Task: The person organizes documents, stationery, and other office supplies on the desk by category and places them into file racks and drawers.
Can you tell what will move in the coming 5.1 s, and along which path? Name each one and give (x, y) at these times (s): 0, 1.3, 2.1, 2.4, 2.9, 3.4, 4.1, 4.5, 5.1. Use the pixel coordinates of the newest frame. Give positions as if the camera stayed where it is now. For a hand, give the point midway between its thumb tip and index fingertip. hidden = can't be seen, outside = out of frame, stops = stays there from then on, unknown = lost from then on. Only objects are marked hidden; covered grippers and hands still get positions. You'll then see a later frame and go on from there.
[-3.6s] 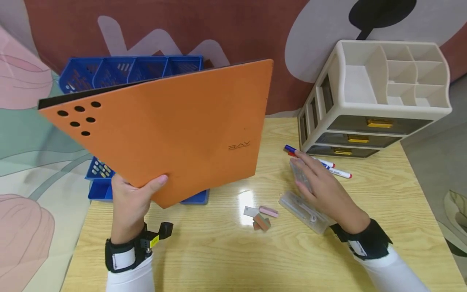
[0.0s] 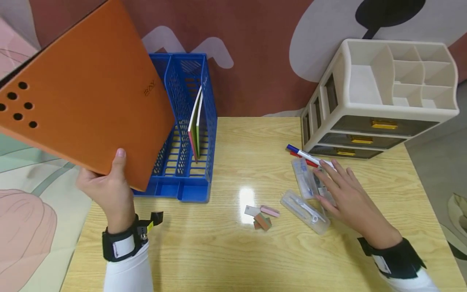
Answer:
orange folder: (95, 101) (133, 99) (145, 110) (150, 110) (149, 112) stops
left hand: (114, 144) (149, 137) (163, 148) (166, 150) (166, 153) (144, 158) (165, 178) (195, 179) (226, 181)
right hand: (318, 185) (317, 186) (318, 188) (319, 188) (326, 187) (332, 183) (340, 173) (350, 166) (343, 177)

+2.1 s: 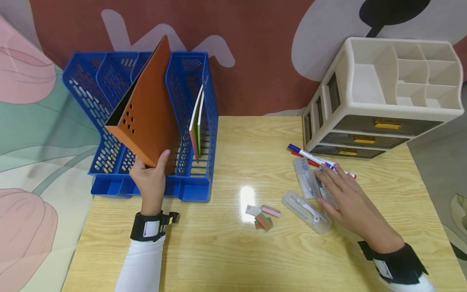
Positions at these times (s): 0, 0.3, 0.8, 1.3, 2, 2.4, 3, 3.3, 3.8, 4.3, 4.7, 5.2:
left hand: (164, 147) (167, 149) (167, 152) (145, 158) (166, 178) (196, 179) (227, 181) (250, 185) (279, 195) (303, 218) (309, 222) (306, 209)
right hand: (320, 188) (321, 188) (327, 187) (333, 183) (342, 173) (352, 166) (345, 177) (340, 176) (336, 174) (330, 172) (328, 174) (321, 175)

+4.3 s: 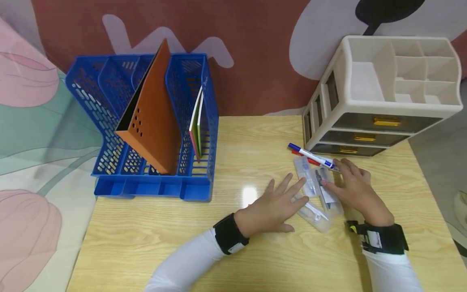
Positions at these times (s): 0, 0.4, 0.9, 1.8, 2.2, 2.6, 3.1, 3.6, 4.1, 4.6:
blue-capped marker: (310, 156) (310, 156) (302, 154) (292, 147) (272, 146) (269, 143) stops
red-capped marker: (314, 157) (314, 157) (307, 155) (297, 150) (289, 144) (284, 141) stops
red-capped marker: (329, 167) (329, 167) (316, 166) (298, 158) (290, 153) (285, 150) (286, 156) stops
clear case with white compass: (312, 213) (314, 216) (313, 214) (297, 209) (290, 205) (281, 200) (275, 199) (271, 196) stops
small clear plastic case: (306, 175) (304, 174) (298, 175) (282, 172) (273, 167) (267, 164) (262, 162) stops
clear case with label and dark compass: (328, 193) (328, 193) (324, 193) (310, 191) (301, 186) (294, 182) stops
left hand: (304, 216) (310, 221) (307, 208) (287, 205) (284, 201) (275, 191) (268, 189) (270, 183) (264, 187) (254, 190)
right hand: (331, 171) (329, 172) (321, 173) (305, 173) (297, 168) (290, 165) (288, 164) (307, 160) (361, 145) (387, 135)

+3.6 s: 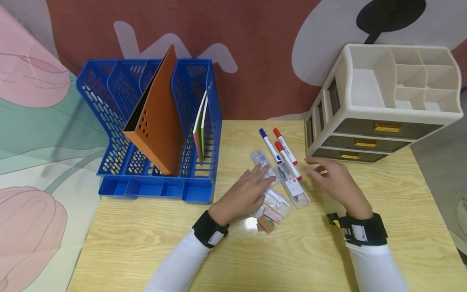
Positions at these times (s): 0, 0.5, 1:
left hand: (272, 187) (265, 189) (255, 192)
right hand: (308, 164) (362, 150) (388, 141)

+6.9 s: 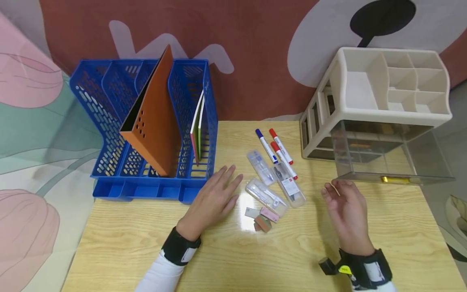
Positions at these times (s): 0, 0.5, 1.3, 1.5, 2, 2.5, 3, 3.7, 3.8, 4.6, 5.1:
blue-capped marker: (266, 146) (266, 146) (266, 146) (266, 146) (264, 142) (263, 141) (255, 152) (260, 164) (263, 163) (274, 164) (277, 169)
left hand: (241, 186) (244, 180) (247, 171) (249, 168) (249, 159) unknown
right hand: (342, 182) (308, 164) (279, 146) (274, 144) (268, 144) (271, 148) (264, 153) (266, 163) (268, 161) (273, 164) (279, 167)

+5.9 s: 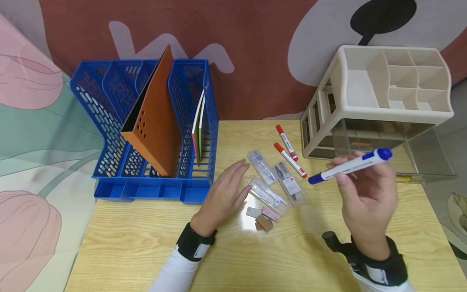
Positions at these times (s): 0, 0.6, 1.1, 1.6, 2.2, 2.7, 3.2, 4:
blue-capped marker: (350, 166) (392, 135) (381, 135) (367, 145) (356, 144) (341, 148) stops
left hand: (251, 177) (244, 186) (243, 187) (245, 187) (245, 189) (242, 188) (239, 183) (245, 178)
right hand: (347, 163) (393, 131) (386, 131) (369, 142) (356, 140) (356, 138) (363, 145) (307, 192)

